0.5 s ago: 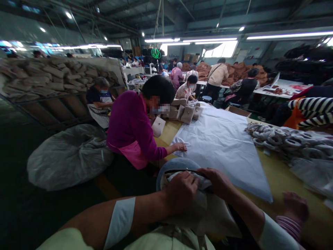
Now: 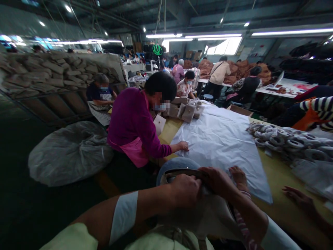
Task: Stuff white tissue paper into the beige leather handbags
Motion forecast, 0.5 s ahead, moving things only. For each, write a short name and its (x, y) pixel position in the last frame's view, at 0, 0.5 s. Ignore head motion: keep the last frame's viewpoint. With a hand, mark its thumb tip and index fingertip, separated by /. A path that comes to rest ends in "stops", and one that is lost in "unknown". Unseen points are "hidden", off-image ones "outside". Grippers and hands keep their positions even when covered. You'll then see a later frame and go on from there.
left hand: (204, 196)/(200, 186) (204, 213)/(199, 189)

